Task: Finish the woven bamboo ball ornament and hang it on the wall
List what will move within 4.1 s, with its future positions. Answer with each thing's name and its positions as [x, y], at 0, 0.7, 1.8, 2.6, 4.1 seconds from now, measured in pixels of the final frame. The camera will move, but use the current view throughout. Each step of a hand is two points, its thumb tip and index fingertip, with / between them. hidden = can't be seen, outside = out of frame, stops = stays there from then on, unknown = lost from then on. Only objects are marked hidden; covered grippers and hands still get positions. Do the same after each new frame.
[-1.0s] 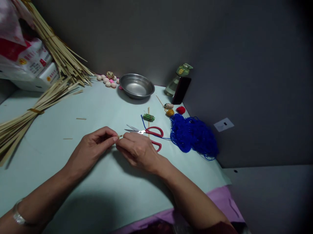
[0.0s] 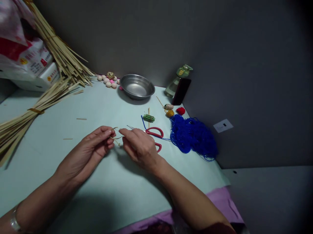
right hand: [125, 139]/[116, 133] [119, 139]/[117, 140] [126, 130]/[125, 127] [114, 145]/[110, 146] [117, 146]/[113, 146]

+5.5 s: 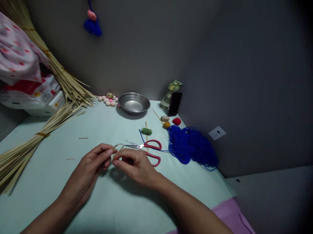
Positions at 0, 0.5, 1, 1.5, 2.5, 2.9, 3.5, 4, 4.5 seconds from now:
thin bamboo strip loop: [118, 148] [121, 153] [119, 146] [120, 149] [119, 147] [122, 148] [121, 154] [119, 148] [120, 147]
left hand: [116, 149]/[115, 153] [119, 154]/[118, 157] [117, 150]/[117, 152] [118, 151]/[117, 154] [117, 150]/[117, 152] [120, 153]/[119, 156] [122, 160]/[122, 164] [117, 151]/[117, 153] [119, 151]/[121, 150]
right hand: [113, 163]/[111, 166] [122, 151]/[125, 154] [119, 152]/[118, 150] [119, 166]/[120, 168] [119, 152]/[118, 151] [124, 154]/[126, 160] [126, 154]/[119, 154] [133, 140]/[133, 140] [121, 153]/[120, 156]

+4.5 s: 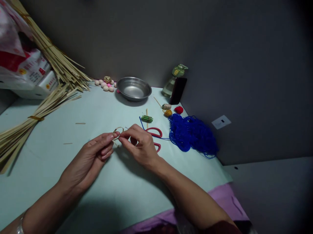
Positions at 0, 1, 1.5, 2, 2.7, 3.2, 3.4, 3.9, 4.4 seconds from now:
thin bamboo strip loop: [118, 133] [118, 134] [124, 140] [124, 147] [117, 145] [117, 142] [117, 142] [118, 143] [120, 143]
left hand: [118, 136]/[120, 135] [118, 136]/[118, 141] [126, 145]/[127, 145] [121, 150]/[122, 153] [118, 139]/[117, 143] [117, 141]/[118, 143] [116, 141]/[119, 143] [118, 139]/[119, 133] [114, 144]/[122, 147]
right hand: [120, 138]/[119, 141] [121, 140]/[122, 145] [126, 129]/[129, 135] [127, 134]/[130, 139] [119, 139]/[121, 142] [114, 150]/[118, 141] [112, 151]/[118, 145] [116, 145]/[121, 142] [118, 145]/[124, 143]

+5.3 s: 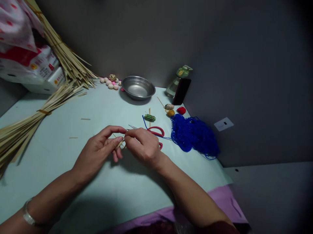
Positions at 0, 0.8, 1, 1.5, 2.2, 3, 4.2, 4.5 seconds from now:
left hand: [125, 136]/[126, 133] [117, 129]/[116, 131] [119, 130]/[117, 134] [121, 136]/[123, 140] [118, 134]/[122, 131] [125, 138]/[123, 140] [124, 135]/[125, 134] [127, 137]/[126, 137]
right hand: [126, 141]/[122, 146] [123, 140]/[123, 144] [122, 141]/[126, 144] [122, 140]/[128, 135] [122, 141]/[124, 141] [122, 141]/[125, 139] [126, 138]/[120, 140] [127, 138]/[116, 135]

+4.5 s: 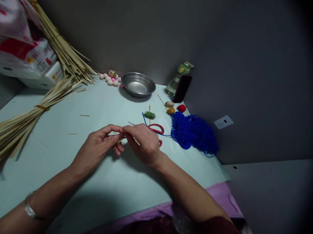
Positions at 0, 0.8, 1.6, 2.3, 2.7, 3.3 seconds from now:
thin bamboo strip loop: [123, 138] [132, 125] [132, 122] [151, 89] hidden hidden
red-handled scissors: [155, 131] [155, 131] [155, 131] [155, 131] [148, 128] [173, 112]
straight thin bamboo sliver: hidden [117, 136] [117, 136] [117, 136] [117, 136] [125, 146]
left hand: [127, 134]/[125, 134] [111, 123]/[107, 128] [111, 121]/[113, 123] [112, 122]/[116, 127] [97, 120]/[95, 112] [121, 151]/[123, 137]
right hand: [127, 135]/[116, 132] [130, 125]/[135, 122] [129, 120]/[131, 127] [152, 88]/[149, 95] [151, 137]/[147, 132] [169, 117]/[168, 108]

